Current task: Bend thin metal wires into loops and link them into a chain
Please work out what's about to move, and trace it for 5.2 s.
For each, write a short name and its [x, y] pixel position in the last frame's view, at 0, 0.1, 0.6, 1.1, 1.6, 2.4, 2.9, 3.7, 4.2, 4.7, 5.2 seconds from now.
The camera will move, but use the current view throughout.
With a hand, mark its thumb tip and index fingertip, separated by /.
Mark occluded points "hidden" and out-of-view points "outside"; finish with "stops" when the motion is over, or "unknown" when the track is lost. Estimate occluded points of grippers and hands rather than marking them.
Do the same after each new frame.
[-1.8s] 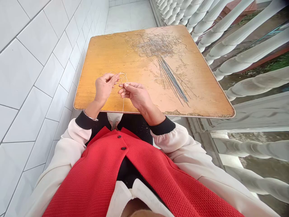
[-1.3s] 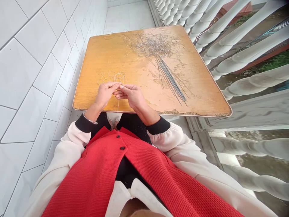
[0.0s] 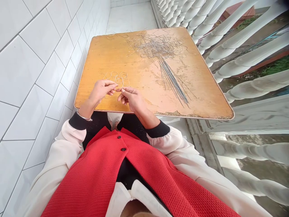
thin silver wire: [119, 85] [119, 86] [120, 87] [119, 88] [118, 89] [108, 82] [115, 85] [114, 90] [118, 91] [115, 90] [117, 87]
left hand: [117, 85]/[117, 88] [118, 85]/[118, 87] [120, 86]/[118, 87] [118, 85]/[115, 85] [118, 84]/[119, 85] [109, 75]/[107, 80] [116, 82]/[114, 85] [114, 85]/[111, 88] [117, 93]/[114, 95] [116, 92]/[113, 93] [116, 87]/[114, 89]
right hand: [119, 88]/[117, 92] [118, 88]/[117, 93] [114, 88]/[115, 94] [112, 94]/[113, 97] [111, 94]/[110, 98] [130, 91]/[128, 87] [126, 85]/[122, 88] [123, 90]/[121, 91] [121, 96]/[116, 93] [117, 93]/[113, 94] [116, 90]/[116, 89]

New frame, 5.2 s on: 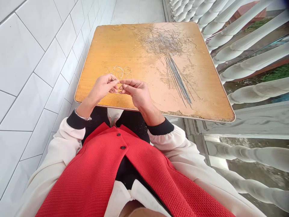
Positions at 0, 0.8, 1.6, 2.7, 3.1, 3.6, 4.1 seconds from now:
thin silver wire: [120, 81] [118, 82] [118, 81] [125, 84] [125, 83] [123, 85] [123, 88]
left hand: [119, 82]/[117, 83] [118, 83]/[118, 87] [117, 85]/[118, 88] [127, 99]/[122, 85] [128, 98]/[121, 86] [129, 99]/[120, 89] [129, 98]/[121, 89]
right hand: [119, 84]/[119, 84] [116, 84]/[120, 79] [124, 81]/[122, 81] [130, 67]/[125, 81] [129, 68]/[124, 81] [126, 69]/[123, 82] [122, 72]/[123, 83]

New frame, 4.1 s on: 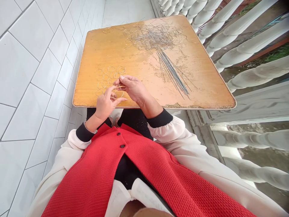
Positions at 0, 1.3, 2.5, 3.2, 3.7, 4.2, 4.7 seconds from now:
thin silver wire: [119, 88] [119, 87] [117, 88] [114, 87] [112, 89] [111, 89] [115, 94]
left hand: [125, 97]/[117, 89] [117, 92]/[115, 87] [116, 85]/[114, 90] [115, 88]/[115, 91] [112, 90]/[113, 92] [110, 90]/[110, 92] [114, 96]/[113, 98]
right hand: [115, 73]/[117, 84] [116, 90]/[120, 95] [114, 92]/[120, 95] [116, 87]/[117, 90] [115, 89]/[114, 89] [111, 91]/[112, 91] [113, 85]/[117, 90]

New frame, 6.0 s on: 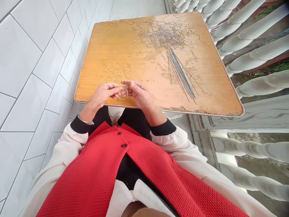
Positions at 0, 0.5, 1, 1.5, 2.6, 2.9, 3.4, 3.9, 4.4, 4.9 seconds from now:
thin silver wire: [122, 88] [122, 84] [120, 87] [121, 86] [121, 89] [120, 88] [124, 87] [127, 85] [129, 86] [127, 94]
left hand: [124, 88]/[121, 92] [121, 80]/[118, 84] [121, 83]/[118, 86] [120, 84]/[119, 86] [120, 88]/[118, 90] [118, 88]/[117, 90] [122, 87]/[123, 89] [125, 84]/[124, 88] [123, 92]/[123, 93] [114, 91]/[116, 90]
right hand: [130, 80]/[120, 84] [120, 88]/[123, 96] [119, 87]/[119, 93] [117, 87]/[119, 92] [119, 85]/[120, 88] [119, 87]/[119, 91] [122, 86]/[124, 88] [125, 83]/[127, 82] [127, 81]/[128, 84] [141, 88]/[139, 90]

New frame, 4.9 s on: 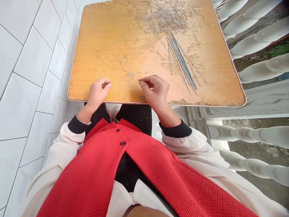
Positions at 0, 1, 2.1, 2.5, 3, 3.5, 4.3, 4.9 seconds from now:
thin silver wire: [124, 89] [127, 84] [121, 86] [122, 89] [123, 89] [121, 91] stops
left hand: [110, 86]/[112, 85] [121, 67]/[124, 76] [121, 88]/[122, 89] [119, 91]/[119, 94] [119, 91]/[121, 94] [118, 89]/[119, 95] [118, 92]/[119, 97] [119, 92]/[120, 96]
right hand: [139, 82]/[137, 83] [138, 88]/[140, 91] [123, 93]/[123, 95] [128, 85]/[126, 90] [121, 80]/[124, 85] [120, 81]/[123, 87] [125, 71]/[120, 79] [125, 65]/[118, 84]

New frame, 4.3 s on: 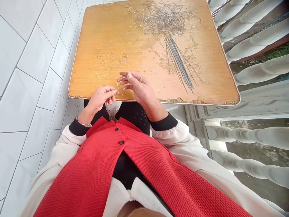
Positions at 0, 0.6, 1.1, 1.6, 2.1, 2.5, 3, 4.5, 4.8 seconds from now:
left hand: [117, 91]/[118, 95] [118, 90]/[119, 94] [116, 86]/[117, 90] [117, 74]/[115, 86] [120, 75]/[116, 86] [119, 88]/[116, 86] [115, 89]/[116, 90] [112, 88]/[111, 90] [114, 88]/[114, 89]
right hand: [124, 69]/[119, 77] [124, 63]/[118, 82] [125, 74]/[122, 89] [114, 87]/[122, 93] [114, 88]/[121, 93] [117, 86]/[124, 92] [115, 87]/[122, 91] [114, 89]/[118, 92] [116, 82]/[121, 88]

